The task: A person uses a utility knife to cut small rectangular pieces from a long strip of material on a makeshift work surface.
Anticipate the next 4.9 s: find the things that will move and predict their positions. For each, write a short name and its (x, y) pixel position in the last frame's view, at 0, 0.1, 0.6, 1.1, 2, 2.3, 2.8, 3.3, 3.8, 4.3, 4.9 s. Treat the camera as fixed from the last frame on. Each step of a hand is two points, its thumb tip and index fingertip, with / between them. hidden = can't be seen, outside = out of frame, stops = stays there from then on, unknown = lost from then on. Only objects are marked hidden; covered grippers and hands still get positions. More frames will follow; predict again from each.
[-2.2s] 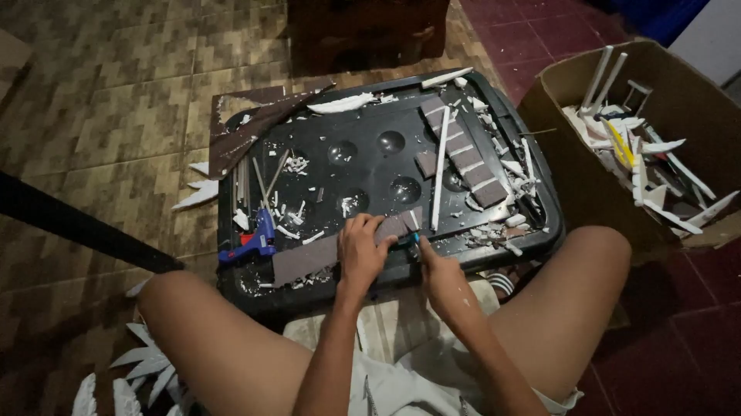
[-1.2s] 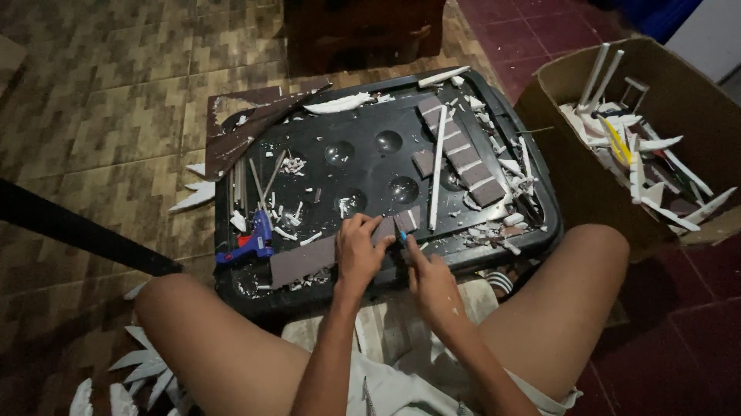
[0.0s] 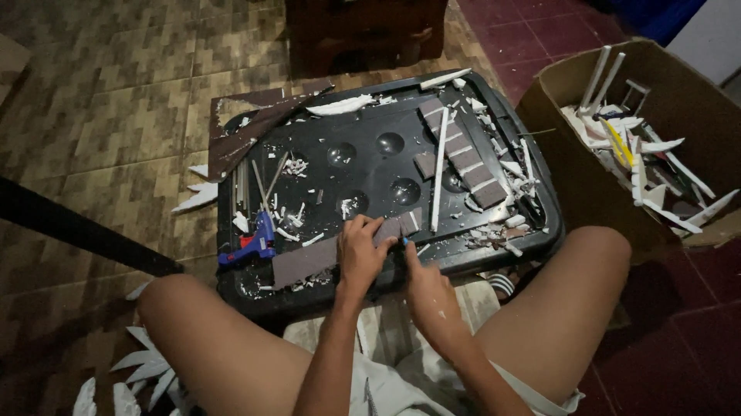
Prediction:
blue utility knife: (404, 243) (406, 244) (410, 252) (415, 255) (422, 251) (421, 252) (420, 259) (416, 259) (417, 260) (424, 244) (416, 239)
right hand: (416, 284)/(411, 243) (418, 287)/(412, 245) (423, 300)/(416, 255) (429, 299)/(421, 258) (435, 286)/(429, 254) (432, 288)/(426, 254) (435, 273)/(427, 253) (425, 286)/(419, 258) (426, 281)/(422, 258) (436, 272)/(428, 241) (428, 269)/(419, 240)

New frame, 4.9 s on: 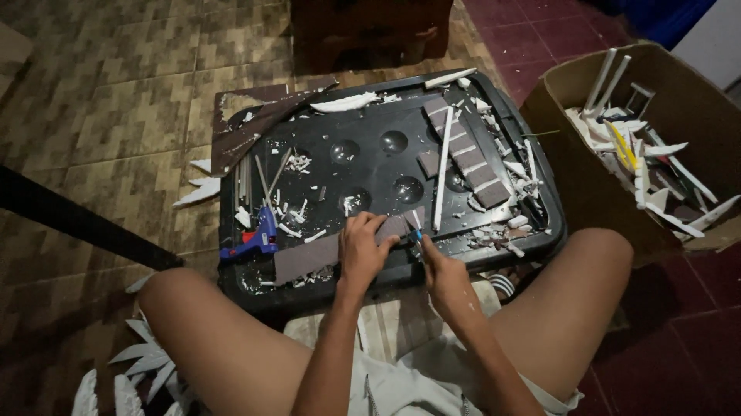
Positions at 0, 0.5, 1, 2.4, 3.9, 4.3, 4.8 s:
blue utility knife: (418, 237) (419, 243) (417, 243) (415, 243) (417, 240) (417, 240) (433, 234)
right hand: (429, 267)/(421, 238) (435, 255)/(427, 238) (430, 276)/(423, 244) (424, 269)/(418, 240) (434, 249)/(426, 234) (431, 255)/(421, 236) (444, 247)/(439, 227)

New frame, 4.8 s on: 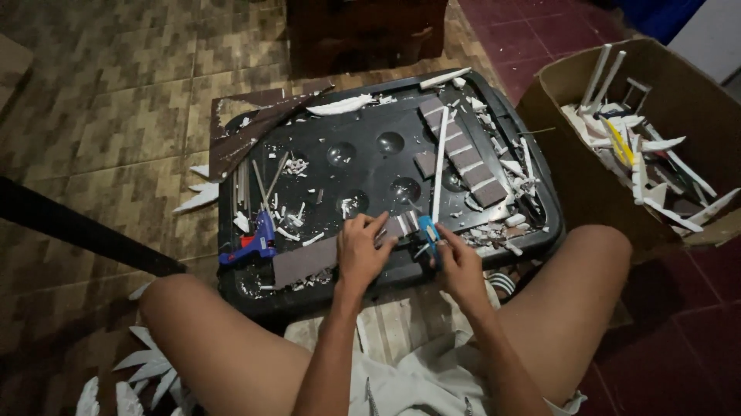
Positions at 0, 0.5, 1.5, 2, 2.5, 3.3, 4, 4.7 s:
blue utility knife: (430, 235) (440, 219) (464, 212) (459, 216) (464, 218) (489, 214) (451, 228) (410, 248)
long gray-brown foam strip: (342, 248) (338, 263) (383, 282) (379, 287) (381, 287) (401, 264) (349, 254) (347, 249)
left hand: (395, 241)/(386, 217) (394, 245)/(385, 223) (424, 233)/(422, 229) (425, 235)/(426, 235) (429, 247)/(428, 238) (415, 274)/(402, 246) (390, 251)/(375, 224) (389, 248)/(379, 226)
right hand: (441, 247)/(435, 227) (444, 239)/(443, 222) (444, 235)/(451, 225) (440, 241)/(447, 228) (442, 240)/(452, 228) (467, 222)/(477, 224) (444, 242)/(444, 236) (409, 261)/(410, 241)

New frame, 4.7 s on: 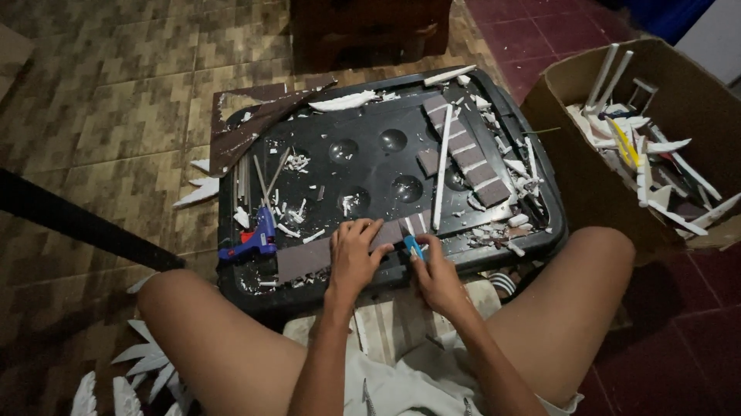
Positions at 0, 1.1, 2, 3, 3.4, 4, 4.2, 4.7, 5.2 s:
blue utility knife: (413, 247) (406, 247) (406, 247) (402, 238) (401, 237) (406, 243) (405, 243) (406, 247) (409, 252)

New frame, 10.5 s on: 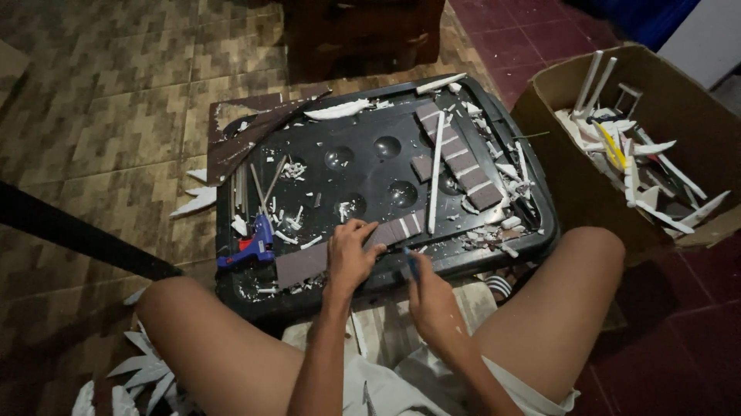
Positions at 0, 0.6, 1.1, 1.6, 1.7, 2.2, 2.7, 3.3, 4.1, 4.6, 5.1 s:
blue utility knife: (412, 265) (392, 248) (390, 248) (389, 247) (390, 247) (389, 242) (388, 242) (391, 248) (393, 251) (393, 252) (397, 257)
right hand: (412, 282)/(412, 256) (401, 278)/(395, 246) (400, 275)/(395, 246) (399, 270)/(390, 242) (401, 268)/(392, 240) (398, 258)/(388, 240) (399, 257)/(391, 237) (402, 266)/(394, 240) (405, 275)/(399, 248) (405, 276)/(399, 251) (407, 284)/(400, 251)

